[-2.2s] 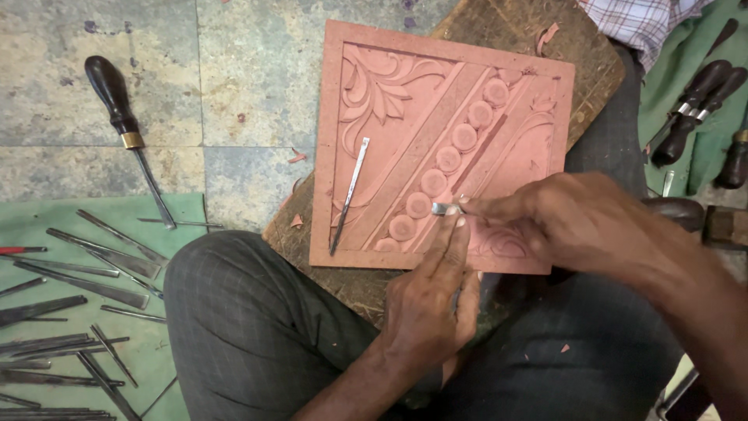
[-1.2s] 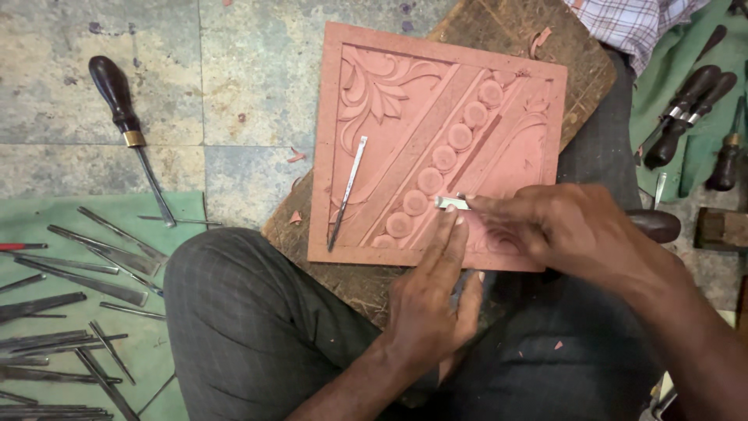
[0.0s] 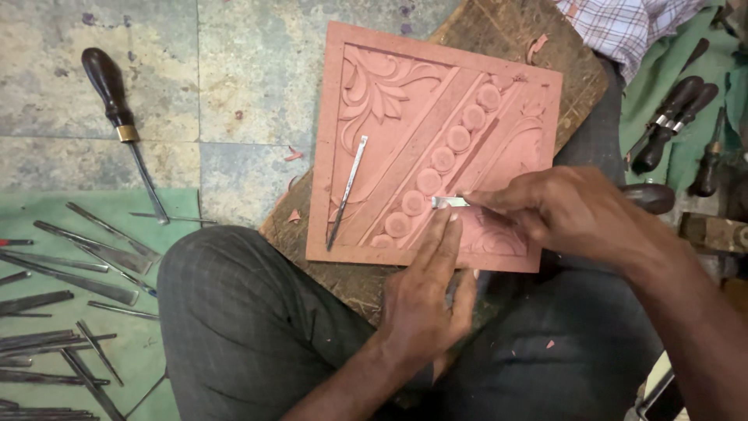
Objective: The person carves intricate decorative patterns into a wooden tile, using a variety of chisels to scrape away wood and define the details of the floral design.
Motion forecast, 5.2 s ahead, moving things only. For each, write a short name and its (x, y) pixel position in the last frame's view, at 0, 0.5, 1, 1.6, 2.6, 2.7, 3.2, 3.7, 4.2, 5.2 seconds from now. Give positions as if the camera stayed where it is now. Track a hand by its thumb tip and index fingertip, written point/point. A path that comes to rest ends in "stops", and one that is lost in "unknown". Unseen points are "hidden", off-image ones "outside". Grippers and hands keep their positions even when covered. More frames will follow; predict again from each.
dark-handled flat chisel with brass ferrule: (549, 200) (549, 187) (554, 158) (463, 309) (472, 309) (466, 309) (466, 310) (451, 310) (460, 312) (471, 313)
left hand: (472, 276)/(454, 217) (471, 274)/(453, 217) (460, 266)/(453, 237) (429, 248)/(433, 223) (427, 253)/(436, 225) (428, 252)/(436, 225) (426, 253)/(434, 227) (422, 254)/(431, 228) (428, 251)/(437, 229) (427, 256)/(438, 225)
right hand: (515, 220)/(476, 195) (495, 214)/(468, 194) (541, 164)/(518, 136) (451, 269)/(444, 219) (455, 260)/(453, 216) (454, 262)/(449, 219) (446, 261)/(446, 214) (440, 251)/(435, 216) (448, 261)/(448, 218) (451, 255)/(445, 210)

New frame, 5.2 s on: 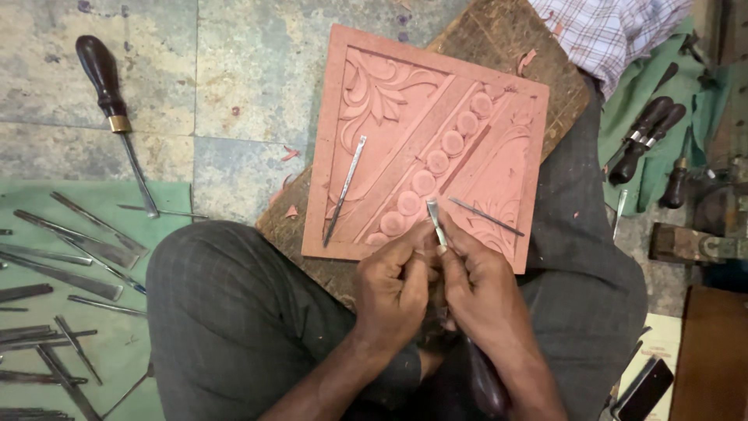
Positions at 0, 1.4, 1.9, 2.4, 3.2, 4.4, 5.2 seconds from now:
dark-handled flat chisel with brass ferrule: (460, 306) (502, 280) (451, 309) (428, 320) (319, 363) (298, 365) (309, 381)
left hand: (418, 252)/(429, 222) (400, 252)/(416, 227) (427, 251)/(437, 275) (393, 279)/(406, 291) outside/(250, 409) (46, 339)/(25, 320) (371, 268)/(336, 192)
right hand: (442, 251)/(435, 209) (492, 222)/(497, 170) (438, 311)/(449, 253) (407, 314)/(420, 254) (336, 342)/(325, 317) (341, 344)/(325, 337) (437, 296)/(421, 253)

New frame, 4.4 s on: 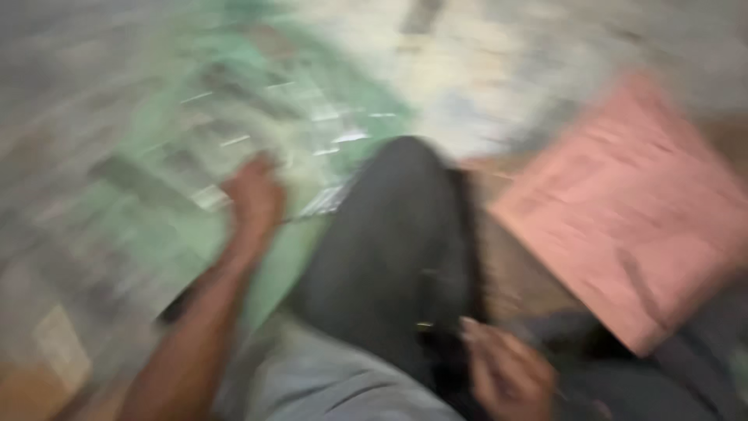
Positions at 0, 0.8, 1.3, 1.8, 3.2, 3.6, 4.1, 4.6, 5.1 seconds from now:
dark-handled flat chisel with brass ferrule: (428, 333) (429, 352) (431, 364) (431, 364) (431, 364) (431, 364) (431, 364) hidden hidden
short thin dark steel chisel: hidden (605, 336) (618, 317) (609, 314) (618, 314) (610, 310) (631, 328) (722, 341) (731, 281)
left hand: (271, 179)/(271, 158) (609, 310)/(624, 237) (608, 285)/(598, 178) (611, 283)/(597, 176) (607, 279)/(598, 176) (600, 276)/(597, 175) (617, 243)/(616, 161) (626, 335)/(666, 300) (636, 317)/(657, 272)
right hand: (480, 345)/(479, 330) (618, 373)/(631, 330) (625, 311)/(639, 295) (615, 303)/(623, 290) (617, 302)/(635, 287) (620, 297)/(637, 281) (632, 313)/(648, 299) (726, 332)/(735, 326) (728, 271)/(745, 265)

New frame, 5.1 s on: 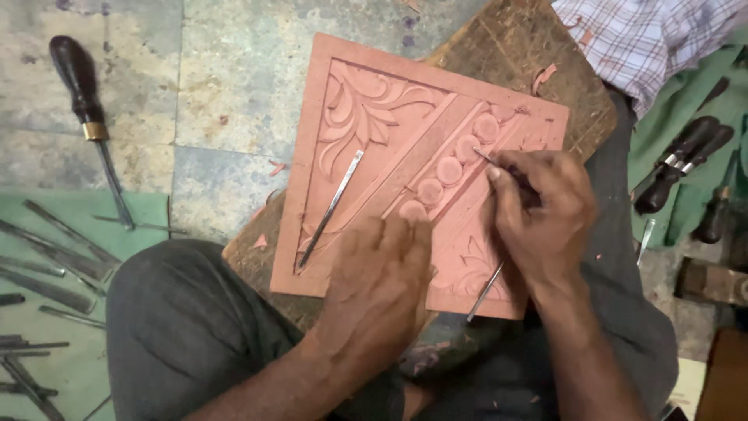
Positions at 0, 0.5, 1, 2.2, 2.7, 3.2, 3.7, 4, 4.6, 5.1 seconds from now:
dark-handled flat chisel with brass ferrule: hidden hidden (289, 408) (301, 393) (368, 377) (478, 350) (451, 337) (458, 336) (431, 334) (456, 337)
slender pointed steel chisel: (486, 290) (506, 285) (512, 235) (508, 252) stops
left hand: (431, 282)/(426, 224) (364, 229)/(341, 232) (345, 419)/(339, 415) (321, 401)/(307, 396) outside (362, 278)/(374, 257) (437, 241)/(348, 142) (428, 232)/(344, 146) (416, 224)/(346, 147) (432, 240)/(345, 148)
right hand: (499, 170)/(506, 157) (527, 292)/(513, 276) (516, 239)/(523, 238) (431, 295)/(408, 275) outside/(365, 395) (462, 362)/(455, 338) (435, 304)/(449, 250) (428, 304)/(439, 248) (422, 289)/(433, 241) (437, 296)/(446, 244)

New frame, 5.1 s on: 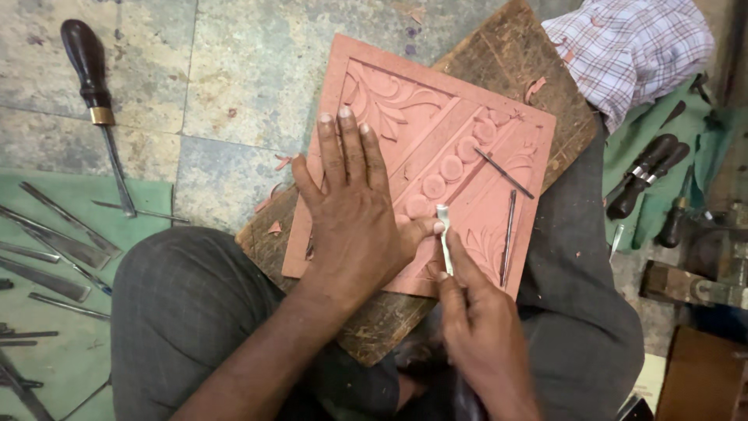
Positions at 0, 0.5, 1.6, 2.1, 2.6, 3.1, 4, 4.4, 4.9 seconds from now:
dark-handled flat chisel with brass ferrule: (460, 316) (460, 312) (528, 283) (525, 304) (507, 274) (531, 269) (474, 309) (472, 305) (441, 302)
left hand: (442, 221)/(361, 132) (437, 214)/(361, 132) (443, 227)/(361, 132) (450, 226)/(360, 119) (454, 218)/(346, 124) (447, 223)/(345, 123) (443, 224)/(344, 123) (466, 244)/(424, 225) (466, 255)/(463, 291)
right hand: (445, 275)/(453, 227) (438, 270)/(442, 221) (507, 263)/(499, 201) (503, 277)/(503, 236) (487, 265)/(472, 222) (476, 269)/(469, 218) (452, 270)/(442, 230) (462, 281)/(484, 219) (515, 202)/(530, 173)

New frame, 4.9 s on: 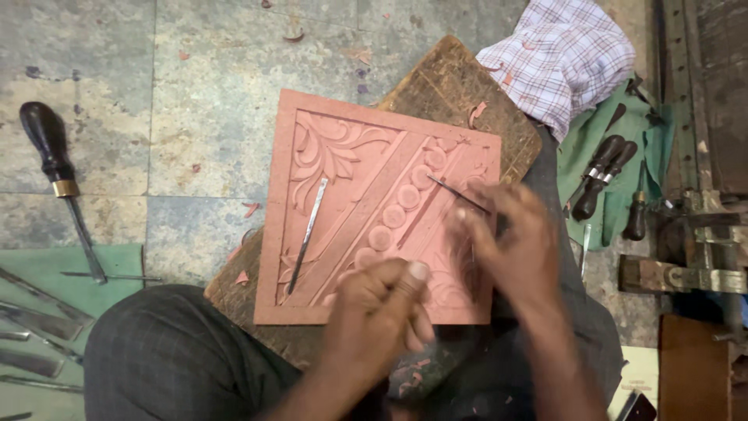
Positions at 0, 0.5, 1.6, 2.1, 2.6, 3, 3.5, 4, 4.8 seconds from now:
dark-handled flat chisel with brass ferrule: (403, 322) (422, 363) (383, 395) (382, 392) (380, 397) (385, 373) (383, 330) (448, 305) (437, 301)
short thin dark steel chisel: (459, 194) (475, 195) (417, 253) (416, 256) (421, 265) (446, 264) (433, 277) hidden hidden
left hand: (422, 272)/(424, 308) (468, 327)/(445, 370) (432, 382)/outside (431, 374)/(396, 418) (435, 379)/outside (426, 334)/(403, 386) (361, 221)/(392, 266) (424, 237)/(419, 239) (411, 231)/(412, 232)
right hand: (466, 214)/(475, 184) (482, 197)/(484, 192) (403, 244)/(405, 233) (409, 249)/(407, 232) (413, 253)/(411, 230) (438, 261)/(446, 232) (415, 326)/(420, 269) (438, 295)/(444, 243) (427, 271)/(415, 229)

